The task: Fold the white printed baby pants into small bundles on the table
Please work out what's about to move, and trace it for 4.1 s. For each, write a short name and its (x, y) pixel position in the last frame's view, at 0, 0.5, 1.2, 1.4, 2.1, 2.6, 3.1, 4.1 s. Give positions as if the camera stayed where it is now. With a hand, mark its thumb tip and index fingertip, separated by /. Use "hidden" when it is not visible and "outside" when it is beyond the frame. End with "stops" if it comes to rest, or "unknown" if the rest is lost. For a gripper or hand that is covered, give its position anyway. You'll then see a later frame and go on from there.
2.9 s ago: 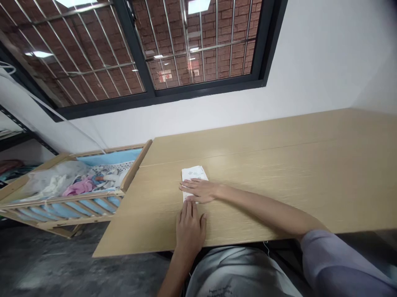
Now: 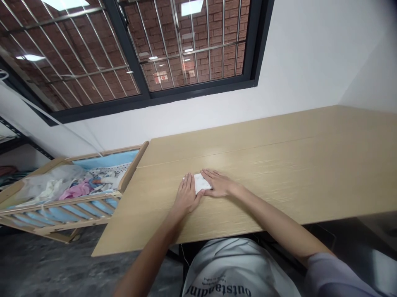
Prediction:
white printed baby pants: (200, 183) (197, 184) (201, 182) (204, 185) (203, 182) (201, 187) (202, 185) (150, 282)
left hand: (202, 190)/(194, 176) (195, 196)/(195, 183) (195, 184)/(191, 179) (198, 190)/(195, 187) (217, 210)/(209, 200) (217, 210)/(209, 196) (193, 186)/(187, 190) unknown
right hand: (202, 193)/(201, 173) (205, 196)/(198, 177) (202, 170)/(202, 162) (200, 175)/(200, 169) (198, 198)/(188, 188) (201, 184)/(193, 175) (207, 166)/(206, 164) (147, 294)/(165, 279)

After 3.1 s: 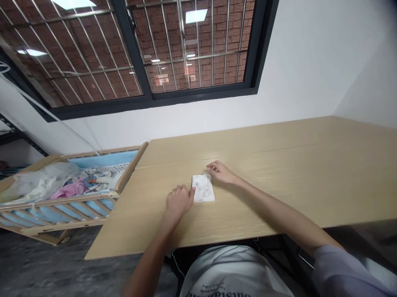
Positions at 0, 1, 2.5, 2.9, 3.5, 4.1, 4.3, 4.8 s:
white printed baby pants: (203, 188) (151, 281) (158, 279) (157, 268) (151, 233) (198, 202) (199, 200) (201, 191)
right hand: (208, 169)/(206, 168) outside/(163, 284) unknown

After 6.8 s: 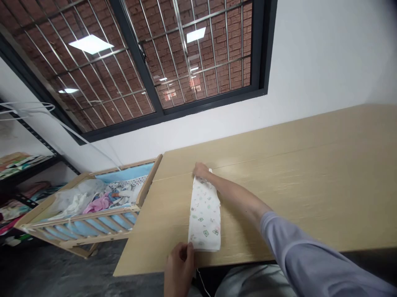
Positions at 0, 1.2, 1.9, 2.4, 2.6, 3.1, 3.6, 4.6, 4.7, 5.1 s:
white printed baby pants: (205, 213) (206, 212) (218, 222) (217, 205) (214, 199) (212, 197) (215, 203) (218, 206) (221, 207) (220, 197)
left hand: (193, 242)/(195, 258) (207, 264)/(206, 244) (211, 282)/(225, 277) (202, 187)/(202, 187) (200, 180)/(201, 181) (230, 229)/(216, 216) (229, 233)/(215, 218) (208, 228)/(211, 231) (210, 228)/(212, 231) (203, 192)/(206, 192)
right hand: (196, 174)/(196, 170) (203, 183)/(198, 174) (246, 273)/(237, 269) (218, 182)/(217, 184) (214, 178)/(213, 177) (204, 210)/(194, 198) (201, 195)/(196, 184) (239, 218)/(237, 221) (241, 215)/(239, 219) (226, 185)/(226, 189)

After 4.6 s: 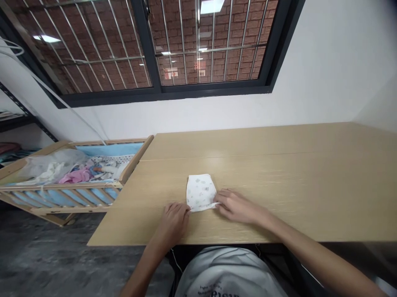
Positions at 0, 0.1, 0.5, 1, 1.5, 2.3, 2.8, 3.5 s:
white printed baby pants: (201, 192) (203, 193) (204, 185) (202, 184) (204, 185) (204, 180) (204, 185) (208, 190)
left hand: (188, 211)/(190, 213) (190, 211)/(191, 214) (189, 178)/(191, 178) (201, 180)/(195, 167) (206, 193)/(199, 176) (195, 184)/(194, 183) (198, 190)/(194, 188) (215, 211)/(207, 195)
right hand: (219, 205)/(216, 207) (221, 203)/(218, 206) (212, 174)/(212, 178) (206, 181)/(203, 167) (205, 196)/(208, 173) (212, 184)/(208, 177) (207, 175)/(205, 166) (202, 186)/(194, 175)

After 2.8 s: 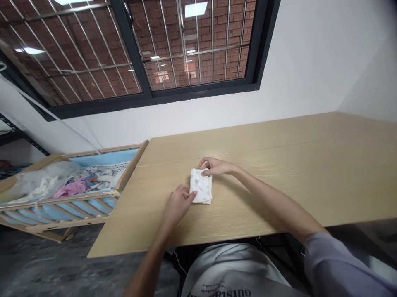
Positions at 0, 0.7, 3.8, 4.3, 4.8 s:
white printed baby pants: (201, 186) (204, 191) (159, 276) (157, 260) (154, 233)
left hand: (195, 192)/(191, 190) (214, 211)/(205, 196) unknown
right hand: (202, 176)/(200, 167) (198, 187)/(190, 177) (154, 288)/(153, 269) unknown

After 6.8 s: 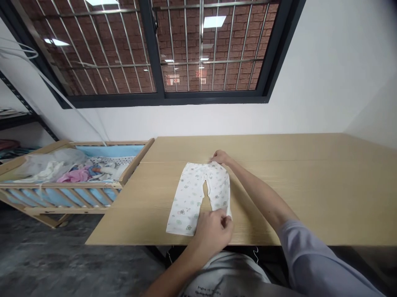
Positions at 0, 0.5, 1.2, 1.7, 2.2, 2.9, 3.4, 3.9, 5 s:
white printed baby pants: (202, 194) (189, 202) (189, 201) (188, 198) (188, 201) (196, 204) (200, 197) (196, 181) (196, 185)
left hand: (228, 218)/(228, 230) (174, 221)/(174, 240) (177, 236)/(176, 228) (181, 250)/(181, 229) (180, 250)/(181, 228) (178, 251)/(192, 244) (191, 223)/(198, 217) (188, 164)/(190, 165) (199, 213)/(192, 200)
right hand: (213, 162)/(214, 161) (189, 161)/(189, 161) (173, 189)/(170, 178) (181, 207)/(173, 191) (188, 173)/(185, 165) (205, 249)/(200, 241) (211, 233)/(205, 222) (201, 167)/(198, 166) (188, 174)/(184, 167)

